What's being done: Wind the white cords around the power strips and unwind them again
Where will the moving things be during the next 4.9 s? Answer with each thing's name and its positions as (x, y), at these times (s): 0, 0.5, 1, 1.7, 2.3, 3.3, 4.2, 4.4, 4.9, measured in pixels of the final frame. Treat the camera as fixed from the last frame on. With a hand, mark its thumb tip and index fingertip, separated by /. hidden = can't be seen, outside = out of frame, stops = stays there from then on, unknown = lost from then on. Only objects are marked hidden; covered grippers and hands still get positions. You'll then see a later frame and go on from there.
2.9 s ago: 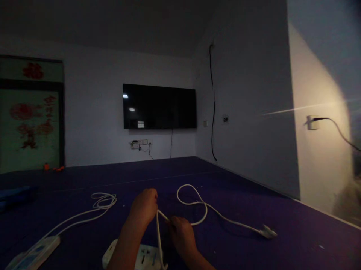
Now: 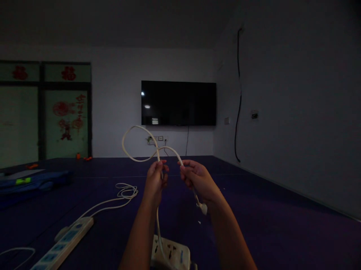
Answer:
white power strip with white cord and plug: (166, 253) (169, 252) (168, 250) (169, 250) (163, 240) (182, 213) (232, 223) (273, 230) (229, 209)
left hand: (163, 159)/(165, 162) (144, 156)/(147, 161) (155, 157)/(152, 157) (147, 159)/(141, 148) (142, 159)/(149, 154) (129, 161)/(130, 165) (134, 169)/(129, 167) (125, 168)/(123, 167) (168, 171)/(161, 189)
right hand: (180, 166)/(179, 165) (175, 201)/(175, 196) (167, 219)/(161, 209) (154, 221)/(152, 217) (159, 192)/(158, 194) (189, 169)/(188, 181) (276, 169)/(249, 177) (282, 168)/(252, 176) (293, 166)/(256, 173)

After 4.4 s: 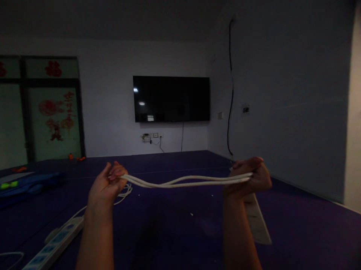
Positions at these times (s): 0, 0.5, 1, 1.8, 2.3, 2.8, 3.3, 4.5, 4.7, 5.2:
white power strip with white cord and plug: (254, 218) (214, 201) (213, 206) (180, 218) (173, 221) (144, 225) (143, 226) (146, 225) stops
left hand: (114, 167)/(111, 165) (157, 168)/(150, 186) (179, 209)/(183, 200) (186, 184)/(186, 188) (175, 181)/(178, 188) (152, 164)/(149, 176) (153, 170)/(147, 180) (157, 165)/(154, 169) stops
right hand: (264, 159)/(238, 168) (273, 157)/(241, 165) (251, 151)/(224, 161) (184, 152)/(170, 155) (167, 165)/(163, 153) (176, 181)/(169, 158) (180, 163)/(177, 154) (194, 152)/(190, 144) (202, 167)/(189, 142) (190, 163)/(178, 144)

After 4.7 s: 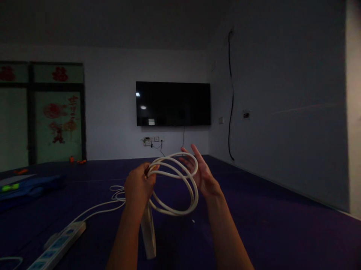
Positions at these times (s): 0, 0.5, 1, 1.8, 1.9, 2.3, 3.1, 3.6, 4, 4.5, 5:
left hand: (156, 167)/(154, 173) (158, 167)/(155, 175) (166, 181)/(161, 187) (155, 173)/(153, 177) (153, 173)/(153, 177) (163, 177)/(164, 183) (165, 182)/(167, 189) (147, 174)/(151, 177) (144, 166)/(144, 170) (151, 165)/(148, 174) (163, 169)/(152, 169)
right hand: (204, 172)/(191, 146) (192, 168)/(180, 148) (193, 156)/(192, 152) (176, 189)/(172, 151) (177, 180)/(168, 153) (182, 171)/(167, 154) (191, 155)/(196, 138) (168, 181)/(162, 179) (159, 182)/(160, 154) (166, 180)/(179, 145) (168, 172)/(178, 147)

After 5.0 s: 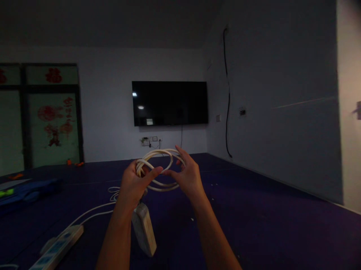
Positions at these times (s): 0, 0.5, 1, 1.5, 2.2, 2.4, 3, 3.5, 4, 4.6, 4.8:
white power strip with white cord and plug: (144, 229) (142, 229) (139, 232) (136, 236) (126, 241) (116, 244) (126, 266) (80, 254) (84, 255) (27, 263) (42, 258)
left hand: (159, 168)/(149, 170) (153, 167)/(140, 170) (159, 176)/(148, 169) (157, 191)/(158, 167) (146, 200)/(155, 187) (144, 202)/(155, 189) (150, 213)/(162, 202) (113, 183)/(111, 171) (87, 177)/(77, 167) (74, 187)/(71, 180) (80, 186)/(80, 178)
right hand: (165, 171)/(175, 146) (176, 167)/(171, 156) (173, 163)/(170, 170) (178, 157)/(181, 173) (188, 174)/(191, 174) (194, 174)/(196, 173) unknown

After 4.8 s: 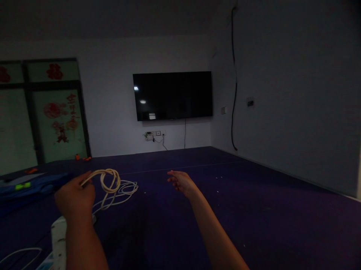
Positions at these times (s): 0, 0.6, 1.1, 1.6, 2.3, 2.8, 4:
white power strip with white cord and plug: (59, 245) (87, 238) (89, 243) stops
left hand: (89, 181)/(88, 173) (108, 181)/(107, 175) (109, 192)/(108, 189) unknown
right hand: (170, 171)/(168, 174) (176, 170)/(172, 173) (176, 170)/(173, 172) (177, 173)/(174, 176) (180, 189)/(180, 197) (176, 197)/(172, 194) (177, 200)/(174, 200)

